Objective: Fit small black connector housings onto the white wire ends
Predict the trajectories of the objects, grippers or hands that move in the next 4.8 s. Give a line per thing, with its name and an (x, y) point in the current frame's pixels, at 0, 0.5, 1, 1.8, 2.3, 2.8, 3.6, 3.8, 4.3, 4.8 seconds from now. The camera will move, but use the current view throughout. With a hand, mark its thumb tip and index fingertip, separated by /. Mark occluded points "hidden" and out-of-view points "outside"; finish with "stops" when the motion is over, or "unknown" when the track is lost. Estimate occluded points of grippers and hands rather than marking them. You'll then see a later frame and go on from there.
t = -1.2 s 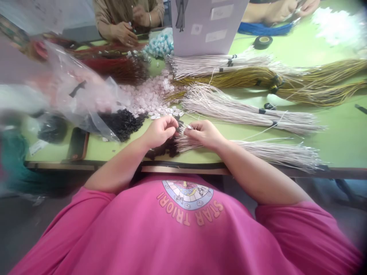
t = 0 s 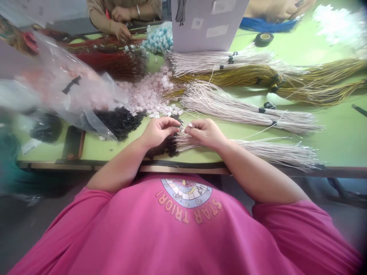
small black connector housing: hidden hidden hidden hidden (138, 129) (145, 129) (178, 129) stops
left hand: (179, 129)/(179, 125) (181, 132)/(181, 129) (180, 133)/(183, 132) (143, 124)/(143, 122) (140, 132)/(142, 127) (143, 131)/(146, 130) (176, 127)/(178, 129) (177, 128)/(178, 129) stops

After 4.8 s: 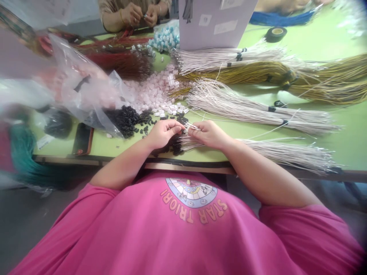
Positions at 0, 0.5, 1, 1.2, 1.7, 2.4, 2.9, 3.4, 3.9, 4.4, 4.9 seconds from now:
small black connector housing: hidden hidden (147, 126) (150, 125) (183, 131) (185, 131) (186, 132) hidden hidden hidden hidden
small black connector housing: hidden hidden hidden hidden hidden hidden hidden (140, 130) (140, 131) (139, 133) (173, 129)
left hand: (182, 128)/(184, 130) (181, 130)/(183, 130) (147, 128)/(149, 128) (150, 127)/(151, 128) (182, 131)/(182, 128) (185, 133)/(184, 130) (185, 134)/(185, 132) (140, 130)/(138, 130) (139, 130)/(138, 131) (139, 134)/(140, 131) (171, 131)/(173, 128)

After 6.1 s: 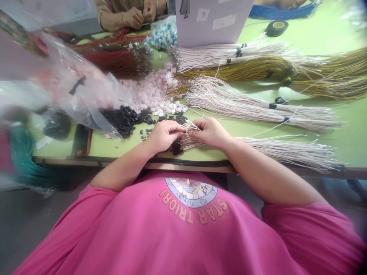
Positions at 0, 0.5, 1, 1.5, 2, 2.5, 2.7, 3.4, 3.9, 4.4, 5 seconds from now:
small black connector housing: hidden hidden hidden (144, 127) (177, 129) (179, 131) (183, 132) hidden hidden hidden hidden
small black connector housing: hidden hidden hidden hidden hidden hidden hidden (146, 126) (150, 126) (163, 123) (177, 127)
left hand: (183, 133)/(186, 132) (185, 135)/(187, 134) (144, 128)/(146, 126) (149, 131)/(148, 127) (177, 132)/(178, 127) (178, 133)/(177, 129) (181, 133)/(180, 131) (144, 129)/(147, 126) (150, 129)/(151, 130) (160, 124)/(164, 123) (178, 125)/(178, 127)
right hand: (189, 132)/(192, 135) (189, 133)/(195, 137) (191, 137)/(187, 136) (187, 134)/(186, 136) (190, 131)/(189, 132) (190, 130)/(191, 131) (189, 132)/(189, 133) (190, 131)/(189, 129) (191, 132)/(192, 134) stops

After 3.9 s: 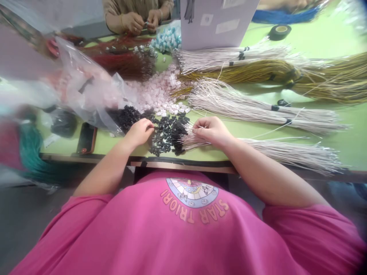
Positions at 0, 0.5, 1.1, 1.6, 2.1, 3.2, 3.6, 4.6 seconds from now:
small black connector housing: (154, 126) (166, 123) (180, 127) (185, 128) (186, 128) (186, 130) (187, 133) hidden
left hand: (153, 129)/(154, 130) (164, 124)/(167, 123) (181, 124)/(181, 127) (184, 126)/(185, 128) (186, 130)/(186, 129) (185, 132)/(185, 131) (186, 134)/(187, 133) (159, 129)/(160, 124)

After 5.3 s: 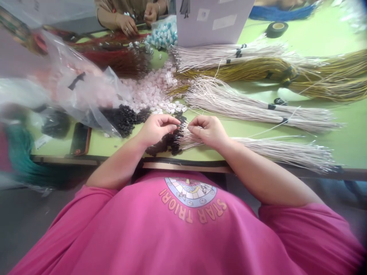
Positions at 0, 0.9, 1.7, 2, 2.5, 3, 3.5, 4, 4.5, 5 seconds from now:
small black connector housing: hidden hidden hidden hidden hidden (140, 118) (184, 133) (183, 130) (185, 132) (186, 134)
left hand: (179, 127)/(179, 124) (182, 131)/(182, 129) (183, 133)/(183, 131) (183, 132)/(183, 129) (153, 121)/(153, 118) (142, 120)/(142, 119) (183, 136)/(183, 134) (184, 133)/(184, 131) (187, 134)/(186, 133) (187, 135)/(185, 134)
right hand: (190, 128)/(189, 130) (188, 130)/(187, 133) (189, 132)/(186, 134) (188, 130)/(187, 132) (193, 130)/(194, 131) (196, 137)/(192, 137) (197, 137)/(194, 137) (194, 134)/(193, 135) stops

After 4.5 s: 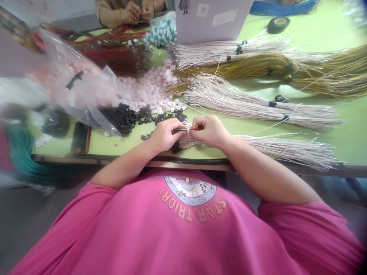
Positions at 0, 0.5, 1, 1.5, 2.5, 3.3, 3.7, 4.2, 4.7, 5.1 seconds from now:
small black connector housing: hidden hidden hidden hidden (140, 123) (179, 133) (182, 135) hidden hidden hidden
small black connector housing: hidden hidden hidden hidden hidden hidden hidden (141, 120) (143, 122) (156, 127)
left hand: (187, 132)/(186, 131) (187, 134)/(185, 133) (187, 134)/(185, 133) (188, 135)/(185, 134) (141, 123)/(140, 124) (176, 133)/(179, 132) (180, 137)/(182, 136) (144, 123)/(147, 121) (143, 123)/(144, 122) (155, 127)/(157, 126)
right hand: (192, 133)/(191, 134) (194, 133)/(193, 136) (194, 133)/(193, 136) (193, 133)/(192, 137) (191, 134)/(187, 135) (189, 133)/(186, 135) (188, 135)/(185, 137) (193, 134)/(189, 133) (190, 135)/(189, 136) (192, 136)/(188, 135)

